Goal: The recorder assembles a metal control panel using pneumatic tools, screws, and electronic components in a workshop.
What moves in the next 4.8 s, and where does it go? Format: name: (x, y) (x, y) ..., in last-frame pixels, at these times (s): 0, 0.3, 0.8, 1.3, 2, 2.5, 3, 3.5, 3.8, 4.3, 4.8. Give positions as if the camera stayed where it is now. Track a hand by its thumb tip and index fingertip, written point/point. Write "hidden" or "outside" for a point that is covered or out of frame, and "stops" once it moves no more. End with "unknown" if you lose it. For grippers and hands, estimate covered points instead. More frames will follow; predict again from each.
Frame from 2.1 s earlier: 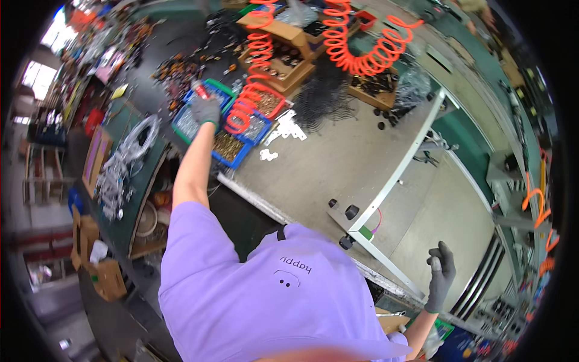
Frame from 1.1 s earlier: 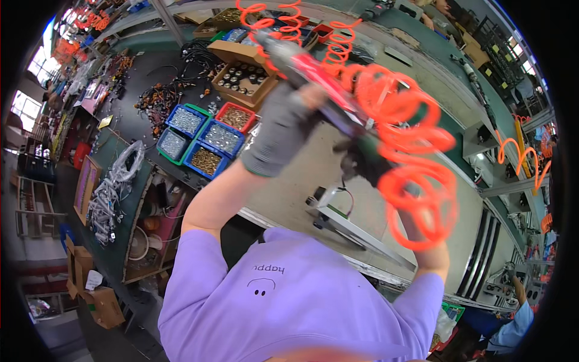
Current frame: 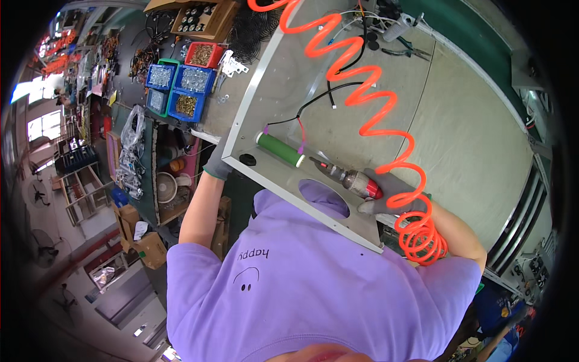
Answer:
grey bent metal panel chassis: (285, 113) (276, 112) (274, 110) (272, 110) (296, 95) (296, 95) (296, 95) (296, 95) (296, 95) hidden hidden
green cylindrical resistor: (280, 149) (280, 149) (280, 149) (280, 149) (294, 163) (291, 164) (291, 164) (291, 165) (282, 149) stops
left hand: (244, 136)/(251, 124) (239, 132)/(245, 119) (237, 129)/(244, 117) (236, 132)/(242, 120) (294, 164)/(305, 149) (290, 167)/(291, 153) (286, 166)/(287, 155) (283, 167)/(283, 156) (284, 105)/(281, 88) unknown
right hand: (363, 212)/(361, 187) (361, 213)/(354, 187) (359, 211)/(352, 187) (359, 211)/(352, 186) (361, 210)/(357, 197) (359, 210)/(344, 183) (357, 210)/(345, 185) (358, 209)/(349, 195) (354, 208)/(344, 186) (354, 207)/(343, 186) (353, 206)/(350, 194)

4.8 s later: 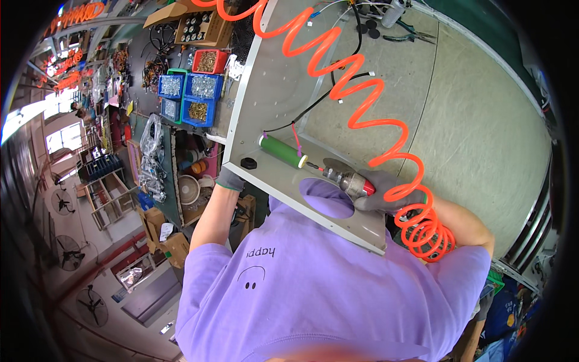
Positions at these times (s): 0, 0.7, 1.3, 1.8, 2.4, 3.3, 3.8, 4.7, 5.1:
red and silver pneumatic screwdriver: (358, 186) (360, 187) (357, 187) (358, 187) (357, 188) (357, 185) (369, 173) (382, 112) (382, 112)
right hand: (359, 205)/(356, 192) (360, 208)/(358, 198) (358, 207)/(357, 193) (357, 204)/(352, 192) (365, 209)/(347, 173) (357, 206)/(354, 190) (369, 192)/(372, 179) (293, 158)/(306, 159) (291, 152)/(305, 164)

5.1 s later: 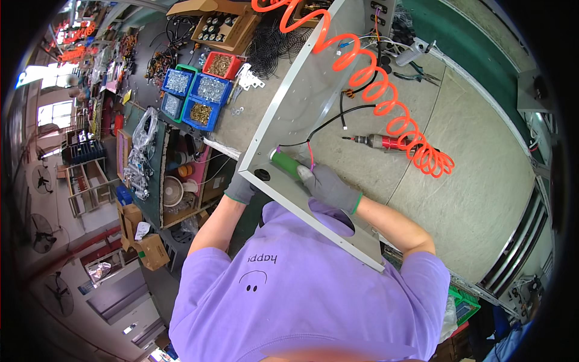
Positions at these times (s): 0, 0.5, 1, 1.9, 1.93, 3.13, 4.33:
red and silver pneumatic screwdriver: (387, 142) (387, 142) (392, 144) (337, 345) (328, 345) (295, 247) (292, 194)
grey bent metal panel chassis: (300, 118) (304, 114) (311, 107) (335, 92) (336, 91) (376, 95) (354, 116)
left hand: (257, 148)/(268, 140) (250, 145)/(258, 139) (287, 112)/(282, 86) (304, 74)/(314, 65) (303, 73)/(314, 64) (305, 88)/(315, 83) (271, 162)/(282, 151)
right hand: (298, 168)/(307, 182) (320, 183)/(323, 168) (387, 149)/(381, 132) outside/(386, 332) outside/(374, 336) (285, 253)/(300, 239) (275, 189)/(292, 191)

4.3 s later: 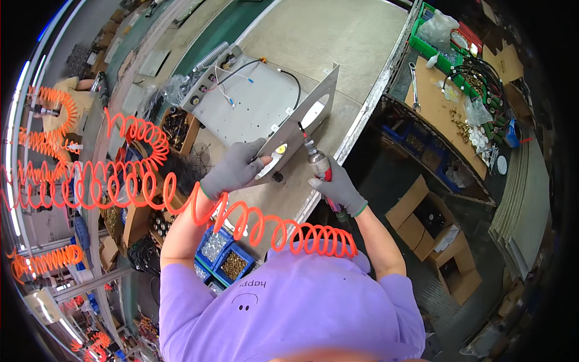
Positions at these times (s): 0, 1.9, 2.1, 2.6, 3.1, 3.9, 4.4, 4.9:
red and silver pneumatic screwdriver: (322, 170) (385, 206) (438, 210) (472, 211) (452, 197) (354, 189) (338, 171) (333, 170)
small brass screw: hidden hidden hidden hidden (437, 144) (324, 155) (315, 143) (308, 143)
left hand: (269, 160)/(264, 152) (214, 194)/(220, 200) (330, 204)/(331, 206) (449, 135)/(451, 127) (439, 138)/(438, 136) (320, 155)/(330, 154) (306, 161)/(307, 155) (286, 165)/(286, 162)
right hand: (312, 183)/(319, 170) (384, 199)/(369, 194) (448, 206)/(423, 198) (479, 216)/(465, 200) (455, 200)/(448, 184) (351, 200)/(351, 184) (333, 181)/(338, 169) (333, 182)/(336, 168)

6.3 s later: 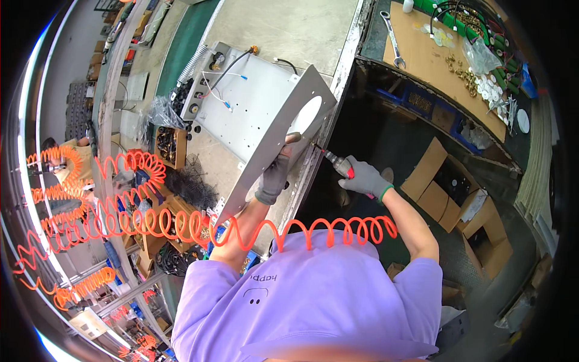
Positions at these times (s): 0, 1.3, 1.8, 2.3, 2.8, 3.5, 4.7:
red and silver pneumatic screwdriver: (347, 169) (341, 166) (342, 198) (250, 198) (233, 180) stops
black and brass solenoid valve with cable: hidden hidden hidden hidden hidden (187, 240) (174, 259)
left hand: (287, 146)/(293, 138) (289, 144)/(294, 138) (286, 198)/(279, 181) (234, 231)/(237, 226) (203, 270)/(204, 267) (192, 239)/(194, 239) (178, 268)/(160, 266)
right hand: (342, 183)/(348, 165) (341, 179)/(346, 163) (339, 214)/(341, 198) (252, 216)/(254, 202) (241, 189)/(229, 176) (212, 219)/(211, 216) (174, 246)/(181, 247)

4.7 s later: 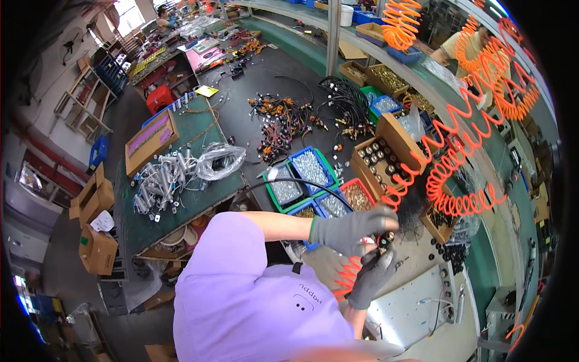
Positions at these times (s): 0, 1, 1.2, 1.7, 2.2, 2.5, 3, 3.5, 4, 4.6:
black and brass solenoid valve with cable: (384, 242) (356, 266) (361, 260) (355, 262) (356, 262) (357, 261) (365, 254) (403, 317) (348, 295) (349, 277)
left hand: (377, 258)/(397, 241) (352, 271)/(363, 262) (356, 270)/(366, 259) (352, 268)/(362, 260) (352, 269)/(362, 261) (353, 268)/(363, 259) (361, 263)/(367, 251) (373, 245)/(372, 241) (339, 252)/(341, 248) (362, 261)/(362, 264)
right hand: (393, 252)/(383, 238) (366, 268)/(362, 265) (357, 270)/(364, 268) (360, 275)/(368, 269) (361, 274)/(368, 266) (358, 274)/(366, 266) (377, 278)/(379, 272) (404, 305)/(408, 294) (357, 295)/(356, 288) (357, 280)/(355, 278)

